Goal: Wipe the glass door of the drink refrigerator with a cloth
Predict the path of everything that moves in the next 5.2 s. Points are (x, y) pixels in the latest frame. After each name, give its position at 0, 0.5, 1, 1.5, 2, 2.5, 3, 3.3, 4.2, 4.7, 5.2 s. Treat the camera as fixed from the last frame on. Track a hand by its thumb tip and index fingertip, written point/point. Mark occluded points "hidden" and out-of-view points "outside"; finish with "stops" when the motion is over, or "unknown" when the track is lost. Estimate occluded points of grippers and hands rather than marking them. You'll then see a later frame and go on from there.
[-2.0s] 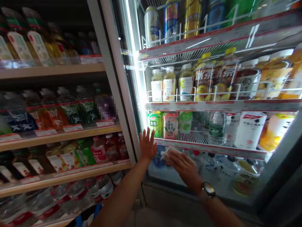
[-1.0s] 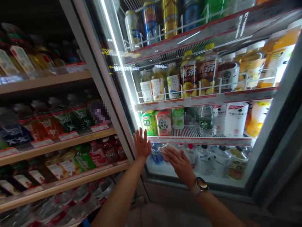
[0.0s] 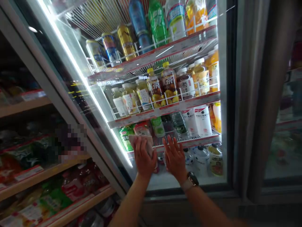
small pale wiping cloth: (141, 143) (116, 166) (142, 143) (154, 161) (169, 144) (165, 134) (177, 152) (177, 153) (180, 145) (183, 134) (152, 167)
left hand: (154, 149)/(145, 140) (127, 166)/(116, 160) (152, 149)/(146, 139) (155, 163)/(162, 156) (174, 152)/(180, 143) (171, 145)/(175, 135) (183, 157)/(187, 148) (185, 163)/(188, 151) (158, 155)/(151, 142) (142, 151)/(136, 141) (143, 154)/(137, 142)
right hand: (166, 153)/(163, 141) (166, 154)/(164, 143) (167, 153)/(164, 143) (169, 152)/(164, 143) (193, 148)/(191, 136) (193, 147)/(193, 136) (192, 147)/(192, 135) (191, 148)/(191, 135) (174, 155)/(185, 141) (177, 142)/(177, 131) (156, 174)/(144, 170)

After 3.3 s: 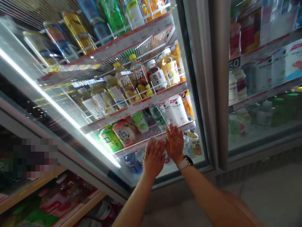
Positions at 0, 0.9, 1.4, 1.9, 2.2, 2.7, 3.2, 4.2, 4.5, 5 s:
small pale wiping cloth: (157, 146) (156, 139) (156, 128) (136, 165) (117, 137) (122, 166) (90, 139) (97, 143) (86, 139) (117, 160)
left hand: (165, 153)/(166, 142) (135, 153)/(122, 143) (123, 152)/(112, 144) (124, 154)/(115, 144) (119, 157)/(111, 146) (104, 157)/(88, 152) (102, 158)/(89, 152) (103, 158)/(90, 152) (103, 158)/(89, 152) (107, 159)/(93, 156)
right hand: (168, 139)/(165, 127) (153, 149)/(159, 134) (153, 137)/(149, 127) (141, 170)/(129, 169) (130, 142)/(111, 142) (129, 169)/(116, 170) (104, 145)/(85, 146) (111, 146)/(88, 150) (101, 143)/(75, 145) (127, 165)/(111, 168)

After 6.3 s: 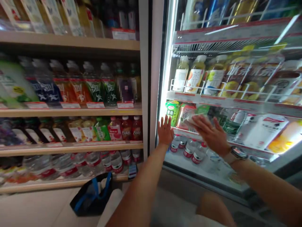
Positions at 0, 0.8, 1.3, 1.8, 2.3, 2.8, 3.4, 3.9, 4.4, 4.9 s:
small pale wiping cloth: (195, 122) (218, 111) (206, 138) (236, 106) (208, 133) (296, 142) (214, 130) outside (251, 139) (215, 134)
left hand: (174, 129)/(170, 119) (176, 136)/(171, 127) (202, 132)/(202, 118) (199, 129)/(202, 118) (198, 130)/(201, 118) (199, 129)/(201, 118) (199, 130)/(201, 118) stops
right hand: (199, 131)/(189, 124) (218, 122)/(212, 110) (210, 145)/(200, 138) (236, 119)/(231, 105) (210, 143)/(203, 133) (269, 146)/(295, 137) (208, 139)/(213, 128) (275, 158)/(300, 151) (232, 144)/(249, 137) (213, 142)/(215, 132)

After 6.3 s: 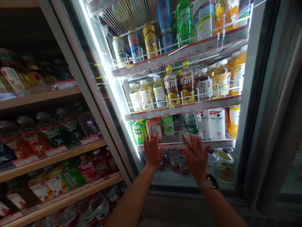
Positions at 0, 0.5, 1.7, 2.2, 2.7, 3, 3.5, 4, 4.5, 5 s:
small pale wiping cloth: (190, 140) (234, 144) (199, 139) (155, 143) (165, 165) (179, 149) (154, 152) (197, 145) (177, 142) (153, 151)
left hand: (161, 146)/(156, 135) (162, 145)/(156, 135) (151, 152)/(146, 143) (151, 153)/(146, 144) (150, 154)/(145, 144) stops
right hand: (187, 150)/(185, 140) (216, 148)/(230, 138) (192, 150)/(194, 139) (153, 151)/(147, 143) (171, 172)/(160, 168) (181, 158)/(173, 149) (155, 160)/(148, 153) (194, 154)/(191, 144) (173, 152)/(171, 142) (153, 160)/(146, 151)

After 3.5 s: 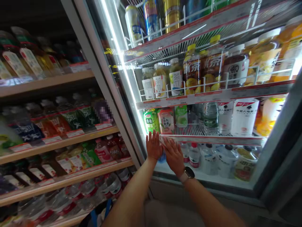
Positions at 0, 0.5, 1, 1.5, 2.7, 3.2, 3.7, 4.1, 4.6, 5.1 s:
small pale wiping cloth: (167, 142) (218, 139) (194, 134) (165, 141) (172, 146) (138, 125) (145, 151) (183, 117) (208, 149) (218, 114)
left hand: (162, 143)/(157, 133) (161, 142)/(157, 132) (162, 142)/(158, 133) (160, 142)/(157, 133) (177, 152)/(180, 144) (145, 129)/(140, 119) (153, 152)/(146, 146) (191, 126)/(192, 112) (213, 157)/(224, 151) (223, 124)/(235, 109)
right hand: (167, 149)/(160, 142) (212, 148)/(211, 137) (188, 143)/(188, 133) (165, 149)/(159, 140) (191, 145)/(190, 135) (191, 146)/(188, 138) (191, 148)/(185, 140) (216, 148)/(217, 137) (228, 147)/(242, 137) (231, 146)/(243, 136)

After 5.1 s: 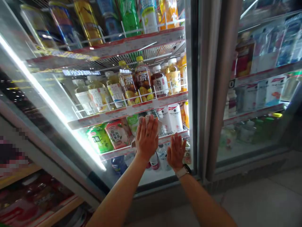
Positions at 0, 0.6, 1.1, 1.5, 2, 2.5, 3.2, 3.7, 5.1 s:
small pale wiping cloth: (149, 125) (146, 131) (166, 156) (142, 114) (151, 160) (111, 138) (115, 141) (132, 165) (81, 163)
left hand: (156, 132)/(156, 120) (154, 141)/(155, 129) (167, 162)/(176, 154) (150, 124)/(150, 109) (151, 166)/(160, 158) (117, 145)/(110, 134) (122, 148)/(119, 137) (132, 172)/(141, 163) (89, 160)/(73, 153)
right hand: (169, 147)/(172, 137) (180, 142)/(184, 132) (180, 144)/(183, 133) (180, 144)/(183, 134) (163, 150)/(163, 139) (143, 152)/(142, 141) (143, 153)/(141, 143) (144, 154)/(141, 144) (138, 157)/(141, 145)

